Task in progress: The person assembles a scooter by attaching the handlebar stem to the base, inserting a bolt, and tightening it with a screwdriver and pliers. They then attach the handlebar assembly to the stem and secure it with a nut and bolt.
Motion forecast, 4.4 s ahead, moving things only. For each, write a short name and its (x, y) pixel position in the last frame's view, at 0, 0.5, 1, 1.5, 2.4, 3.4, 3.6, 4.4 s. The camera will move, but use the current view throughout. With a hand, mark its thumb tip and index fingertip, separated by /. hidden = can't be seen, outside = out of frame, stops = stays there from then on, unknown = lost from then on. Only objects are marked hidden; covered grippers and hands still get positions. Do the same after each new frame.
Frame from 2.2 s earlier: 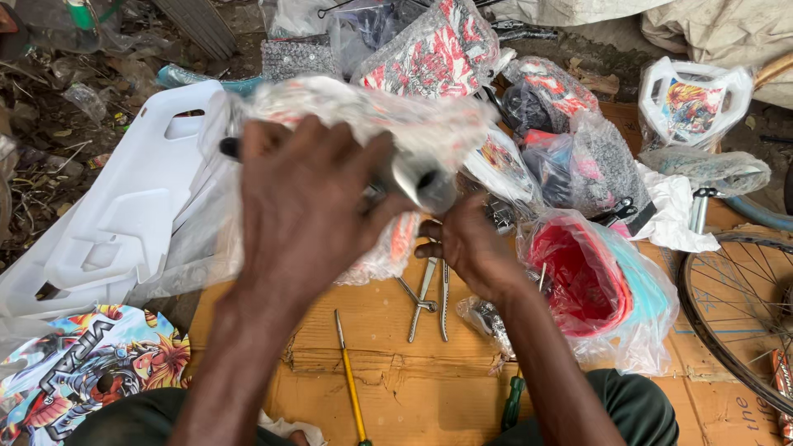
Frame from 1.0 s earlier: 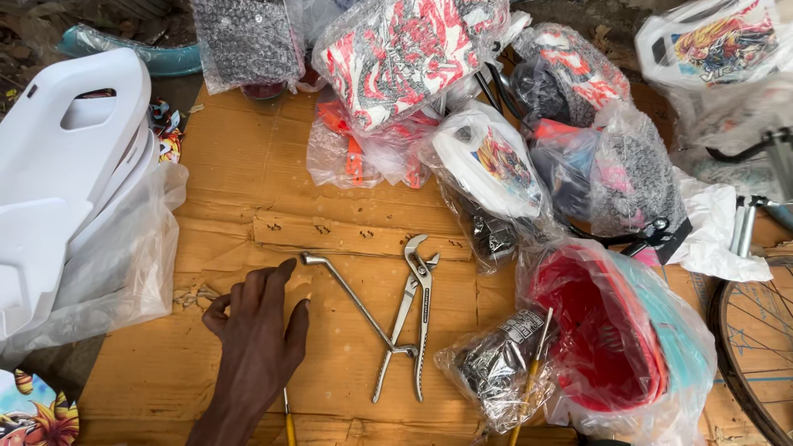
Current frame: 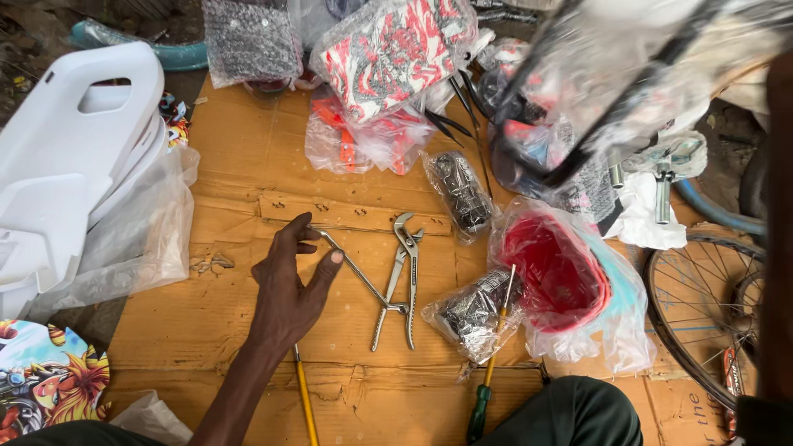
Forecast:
white cartoon backrest with black frame: (632, 50) (271, 163) (295, 183) (296, 177) (252, 158) (205, 218) (216, 210) (203, 206)
silver bolt: hidden hidden (327, 324) (338, 324) (322, 297) (294, 286) (286, 280) (299, 265)
left hand: (343, 257)/(307, 213) (280, 246)/(271, 230) (272, 257)/(251, 243) (280, 251)/(264, 245) (249, 239)/(222, 225) (258, 306)/(263, 280) (252, 296)/(256, 266) (286, 285)/(274, 273)
right hand: outside (280, 195)/(287, 168) (501, 88)/(499, 82) (496, 99)/(496, 99) (496, 139)/(505, 132) (313, 270)/(311, 289) (304, 280)/(302, 281) (304, 291)/(291, 260)

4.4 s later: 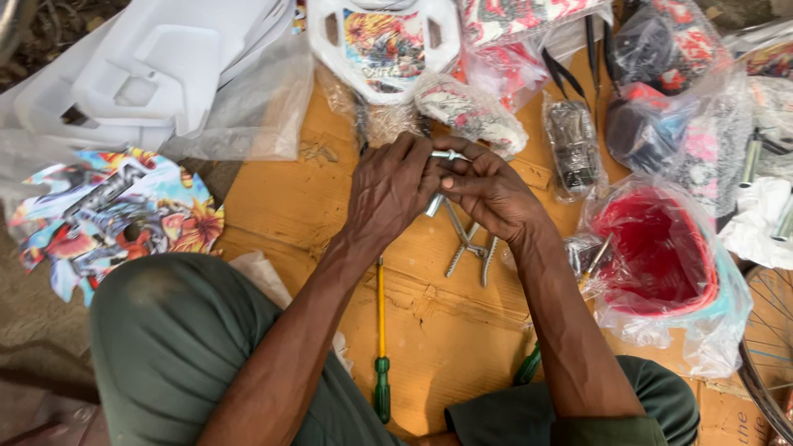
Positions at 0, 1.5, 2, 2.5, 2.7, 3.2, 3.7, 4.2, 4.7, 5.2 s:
bubble-wrapped red and white saddle with metal post: (468, 118) (468, 118) (468, 118) (468, 118) (468, 118) (468, 118) (468, 118) (468, 118) (466, 118) (489, 118)
silver bolt: (446, 155) (444, 160) (440, 162) (444, 160) (445, 157) (441, 163) (429, 155) (400, 168) (375, 180) (372, 183)
left hand: (435, 169)/(426, 155) (427, 168)/(421, 162) (426, 169)/(421, 161) (427, 170)/(420, 166) (429, 169)/(420, 162) (429, 169)/(416, 158) (420, 152)/(412, 154) (416, 142)/(404, 146) (368, 138)/(381, 153) (375, 183)/(363, 166)
right hand: (447, 180)/(436, 150) (449, 181)/(447, 153) (457, 156)/(437, 149) (464, 153)/(438, 149) (466, 152)/(437, 145) (456, 157)/(448, 159) (422, 170)/(418, 147) (421, 203)/(420, 202) (453, 145)/(483, 150) (511, 133)/(512, 129)

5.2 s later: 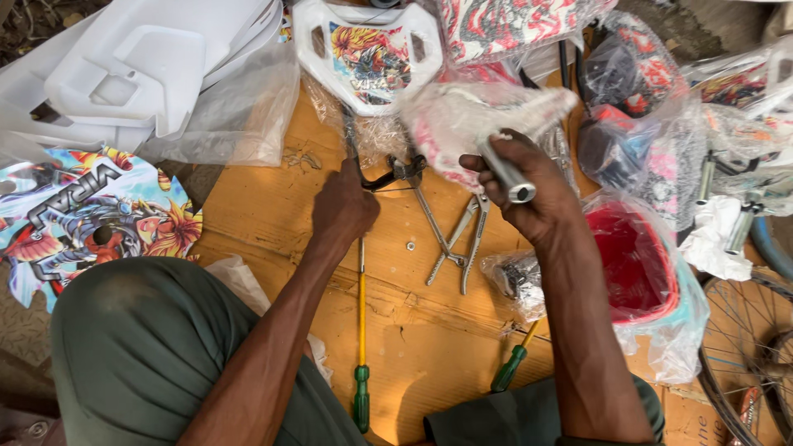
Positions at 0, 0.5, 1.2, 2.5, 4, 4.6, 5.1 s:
bubble-wrapped red and white saddle with metal post: (481, 130) (491, 161) (453, 241) (473, 224) (483, 219) (479, 211) (481, 213)
yellow screwdriver with green handle: (362, 336) (362, 336) (362, 336) (362, 336) (512, 289) (508, 294) (509, 287)
left hand: (365, 191)/(353, 175) (474, 215)/(493, 167) (455, 249)/(470, 209) (455, 224)/(448, 211) (465, 215)/(457, 169) (463, 201)/(465, 180) (465, 209)/(459, 183)
right hand: (500, 145)/(499, 141) (546, 149)/(527, 155) (486, 204)/(479, 198) (469, 175)/(480, 149) (528, 333)/(534, 309) (517, 343)/(528, 318) (525, 337)/(532, 309)

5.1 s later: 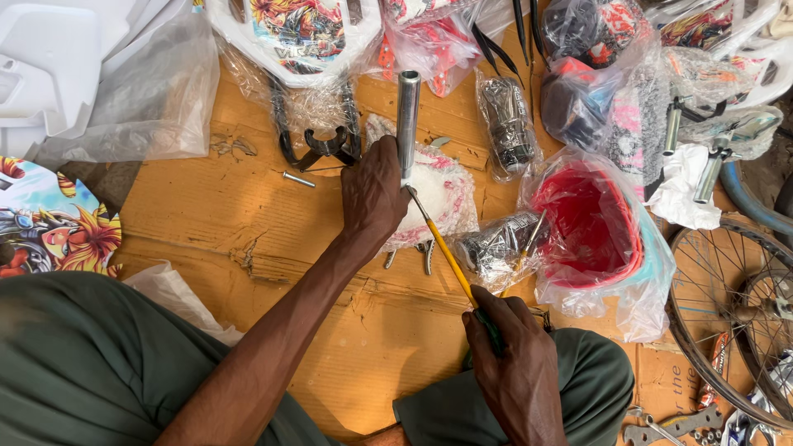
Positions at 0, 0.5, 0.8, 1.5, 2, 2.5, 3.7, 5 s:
bubble-wrapped red and white saddle with metal post: (421, 188) (420, 189) (418, 192) (412, 160) (402, 157) (404, 159) (407, 159) (401, 116)
yellow screwdriver with green handle: (454, 266) (472, 281) (450, 276) (418, 275) stops
left hand: (408, 185)/(397, 157) (410, 194)/(395, 157) (421, 177)/(390, 153) (411, 183)/(430, 167) (390, 174)/(402, 167) (397, 184)/(403, 171) (403, 183)/(409, 167) (400, 133)/(402, 134)
right hand: (471, 319)/(479, 288) (475, 316)/(489, 287) (441, 311)/(453, 293) (431, 195)/(432, 182) (415, 194)/(416, 180) (413, 212)/(419, 203) (413, 194)/(425, 184) (423, 154)/(433, 143)

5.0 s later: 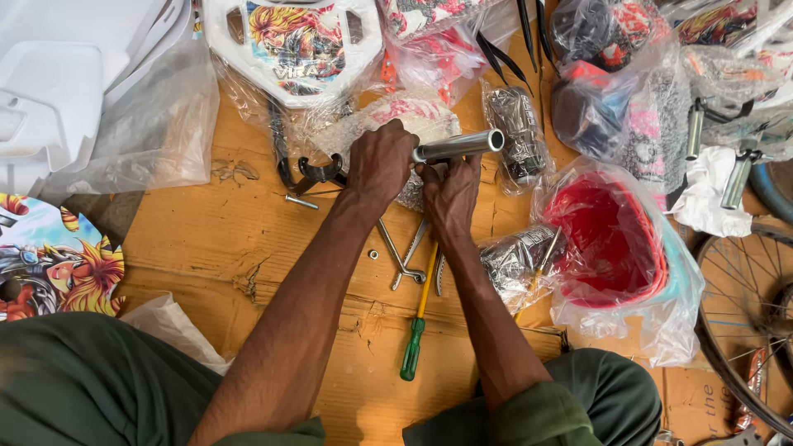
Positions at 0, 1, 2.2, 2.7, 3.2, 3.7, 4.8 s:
bubble-wrapped red and white saddle with metal post: (403, 134) (403, 137) (402, 133) (402, 136) (398, 136) (400, 145) (421, 155)
silver slip-joint pliers: (421, 242) (421, 242) (421, 242) (421, 242) (421, 242) (421, 242) (510, 194)
left hand: (403, 151)/(405, 151) (407, 150)/(407, 149) (406, 144)/(402, 150) (404, 147)/(402, 154) (407, 152)/(402, 153) (431, 162)/(443, 138) (432, 128)/(419, 118)
right hand: (427, 171)/(436, 159) (432, 167)/(432, 157) (422, 164)/(427, 154) (418, 164)/(429, 158) (418, 170)/(427, 163) (462, 174)/(458, 168) (508, 187)/(500, 179)

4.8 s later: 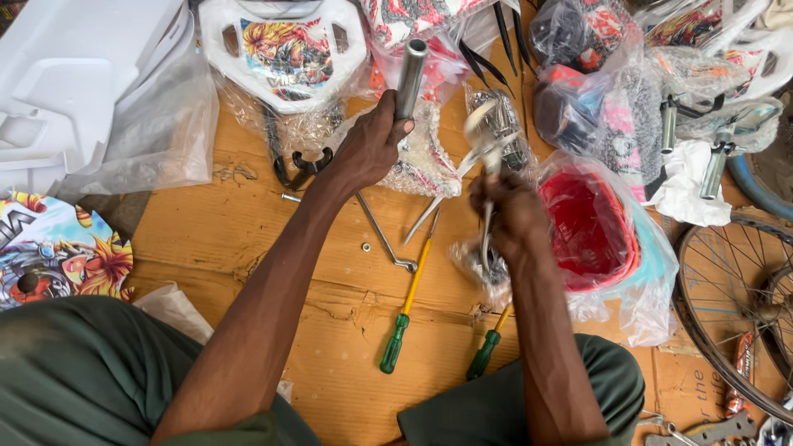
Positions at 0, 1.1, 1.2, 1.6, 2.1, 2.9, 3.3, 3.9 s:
bubble-wrapped red and white saddle with metal post: (403, 146) (395, 136) (397, 132) (423, 104) (405, 86) (387, 120) (393, 106) (396, 117)
silver slip-joint pliers: (481, 173) (487, 177) (496, 165) (768, 251) (427, 223) (400, 210) (399, 226) (403, 227)
left hand: (411, 120)/(399, 112) (398, 144)/(394, 129) (395, 137)/(389, 125) (409, 114)/(403, 86) (396, 147)/(407, 99) (385, 138)/(390, 114) (381, 149)/(405, 130) (395, 155)/(405, 132)
right hand: (488, 173)/(480, 167) (482, 219)/(489, 188) (496, 228)/(502, 194) (676, 242)/(671, 166) (438, 263)/(428, 241) (408, 233)/(415, 205) (424, 222)/(405, 223) (416, 235)/(408, 225)

